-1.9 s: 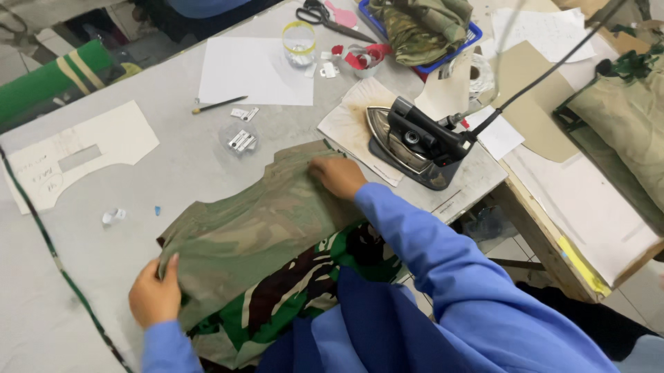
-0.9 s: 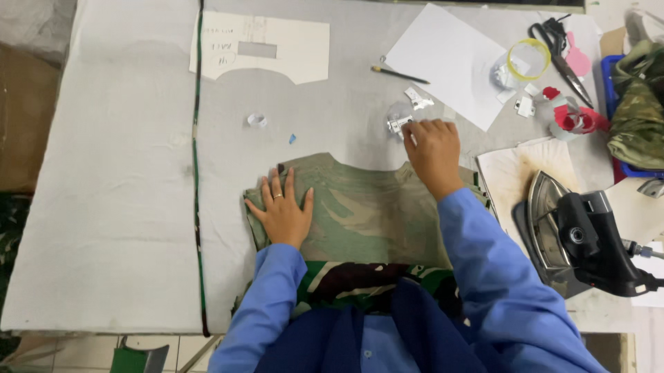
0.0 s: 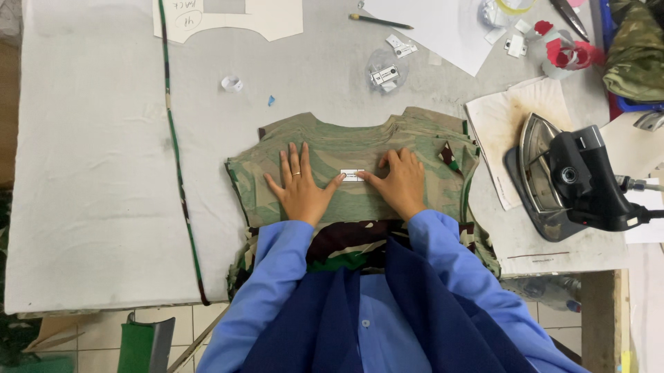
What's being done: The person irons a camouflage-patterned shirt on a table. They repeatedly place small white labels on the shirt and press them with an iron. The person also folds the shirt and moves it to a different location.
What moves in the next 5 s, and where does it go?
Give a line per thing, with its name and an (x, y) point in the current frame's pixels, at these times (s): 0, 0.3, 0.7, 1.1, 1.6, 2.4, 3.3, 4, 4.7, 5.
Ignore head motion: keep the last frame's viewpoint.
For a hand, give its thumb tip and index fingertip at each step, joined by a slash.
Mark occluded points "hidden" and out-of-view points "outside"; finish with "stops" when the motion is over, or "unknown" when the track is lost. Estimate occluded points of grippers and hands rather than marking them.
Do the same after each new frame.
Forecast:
black steam iron: (571, 176) (571, 176) (560, 175) (483, 162) (374, 175) (571, 179) stops
camouflage shirt panel: hidden hidden hidden hidden hidden (358, 243) (345, 186) (354, 189) stops
left hand: (341, 186)/(306, 152) (342, 184)/(309, 153) (289, 173)/(269, 152) (257, 157)/(254, 153) (258, 160)/(249, 158) (300, 187)/(292, 170) (283, 173)/(277, 170) (268, 155)/(263, 164) (302, 173)/(299, 155) (282, 162)/(248, 146)
right hand: (362, 183)/(385, 175) (359, 182)/(386, 176) (563, 146)/(594, 132) (469, 156)/(480, 134) (355, 185)/(355, 161) (365, 271)/(365, 255) (432, 158)/(435, 154) (456, 145)/(456, 145) (412, 172)/(430, 144) (423, 122)/(431, 110)

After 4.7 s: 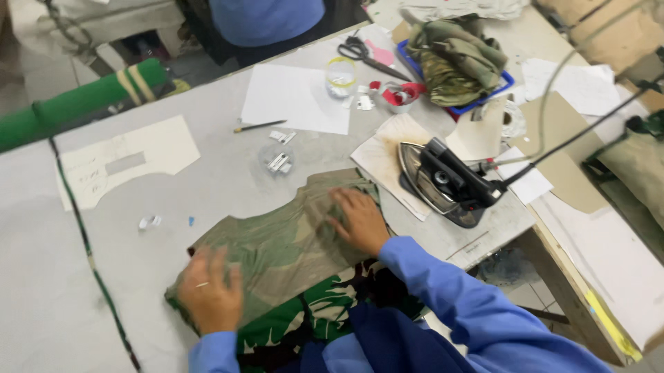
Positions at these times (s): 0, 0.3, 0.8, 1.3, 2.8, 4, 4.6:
small white label: hidden hidden (282, 162) (285, 164) (276, 171) (293, 262) (281, 252)
left hand: (234, 270)/(224, 255) (217, 268)/(180, 268) (235, 269)/(225, 260) (239, 263)/(220, 263) (249, 270)/(220, 255) (277, 277)/(259, 259) (278, 267)/(252, 256)
right hand: (328, 226)/(331, 198) (322, 183)/(324, 172) (288, 172)/(286, 167) (291, 176)/(288, 168) (298, 184)/(283, 176) (300, 269)/(294, 257) (296, 252)/(291, 246)

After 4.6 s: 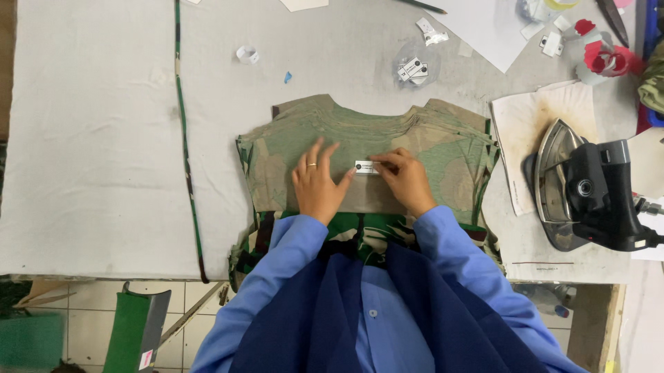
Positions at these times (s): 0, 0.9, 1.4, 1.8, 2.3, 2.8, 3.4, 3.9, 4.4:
black steam iron: (586, 189) (586, 189) (559, 169) (337, 173) (559, 181) (569, 184) (573, 177) stops
left hand: (355, 179)/(335, 154) (340, 166)/(316, 137) (292, 151)/(286, 132) (251, 162)/(247, 142) (264, 217)/(261, 205) (255, 218)/(250, 205) (236, 262)/(239, 254) unknown
right hand: (377, 173)/(374, 165) (417, 172)/(434, 160) (549, 152)/(578, 144) (311, 198)/(318, 165) (555, 155)/(574, 156) (579, 159)/(629, 143) (491, 286)/(511, 274) outside outside

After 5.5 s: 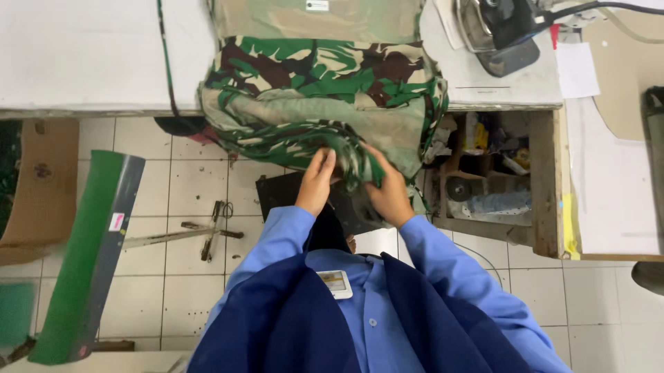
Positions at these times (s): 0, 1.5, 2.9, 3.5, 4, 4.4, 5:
stack of camouflage fabric panels: (322, 140) (327, 130) (355, 115) (330, 167) (333, 53) (334, 49) (321, 65)
left hand: (336, 156)/(338, 152) (366, 187)/(358, 184) (262, 246)/(260, 243) (329, 145)/(323, 111) (266, 3)/(260, 18) (286, 30)/(278, 20) (348, 164)/(351, 157)
right hand: (366, 187)/(364, 145) (379, 162)/(378, 143) (379, 132)/(390, 110) (333, 221)/(347, 173) (403, 219)/(411, 207) (415, 128)/(429, 119) (391, 201)/(388, 197)

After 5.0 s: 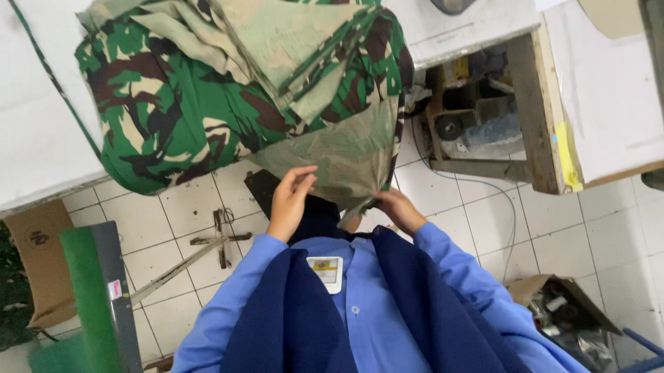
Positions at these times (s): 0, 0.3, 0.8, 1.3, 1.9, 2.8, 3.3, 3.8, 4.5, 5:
stack of camouflage fabric panels: (254, 78) (254, 78) (254, 78) (254, 78) (254, 78) (254, 78) (254, 78) (243, 57) (296, 163) (235, 66)
left hand: (315, 181)/(316, 172) (378, 214)/(378, 193) (369, 208)/(369, 204) (387, 208)/(375, 189) (386, 206)/(375, 198) (379, 209)/(377, 208) (274, 186)/(274, 173) (200, 78)/(154, 11) (271, 244)/(270, 223) (235, 117)/(220, 89)
right hand: (373, 198)/(369, 193) (404, 189)/(394, 182) (394, 211)/(397, 201) (392, 202)/(392, 197) (394, 200)/(395, 193) (404, 199)/(402, 194) (390, 173)/(399, 143) (317, 61)/(297, 30) (401, 180)/(373, 177) (264, 24)/outside

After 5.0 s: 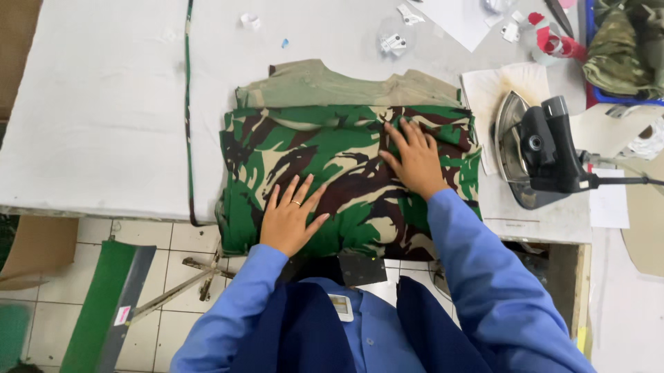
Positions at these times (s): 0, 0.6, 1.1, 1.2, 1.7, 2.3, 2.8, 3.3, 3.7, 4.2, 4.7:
camouflage shirt panel: hidden hidden hidden hidden hidden hidden hidden (369, 202) (358, 148) (350, 127) (344, 127)
stack of camouflage fabric panels: (348, 181) (346, 168) (348, 173) (348, 172) (355, 179) (360, 241) (343, 278) (349, 229) (349, 229) hidden hidden
left hand: (329, 222)/(325, 192) (319, 142)/(320, 135) (332, 143)/(327, 105) (322, 140)/(329, 132) (277, 156)/(288, 152) (273, 276)/(293, 267) (286, 337)/(289, 327) (359, 222)/(355, 196) (283, 108)/(282, 106) (284, 92)/(274, 93) (308, 102)/(289, 75)
right hand: (384, 158)/(388, 130) (370, 163)/(370, 158) (385, 156)/(385, 139) (382, 177)/(380, 163) (437, 179)/(434, 158) (440, 268)/(427, 250) (420, 340)/(404, 322) (402, 193)/(405, 188) (425, 116)/(431, 110) (416, 86)/(425, 78) (393, 56)/(404, 44)

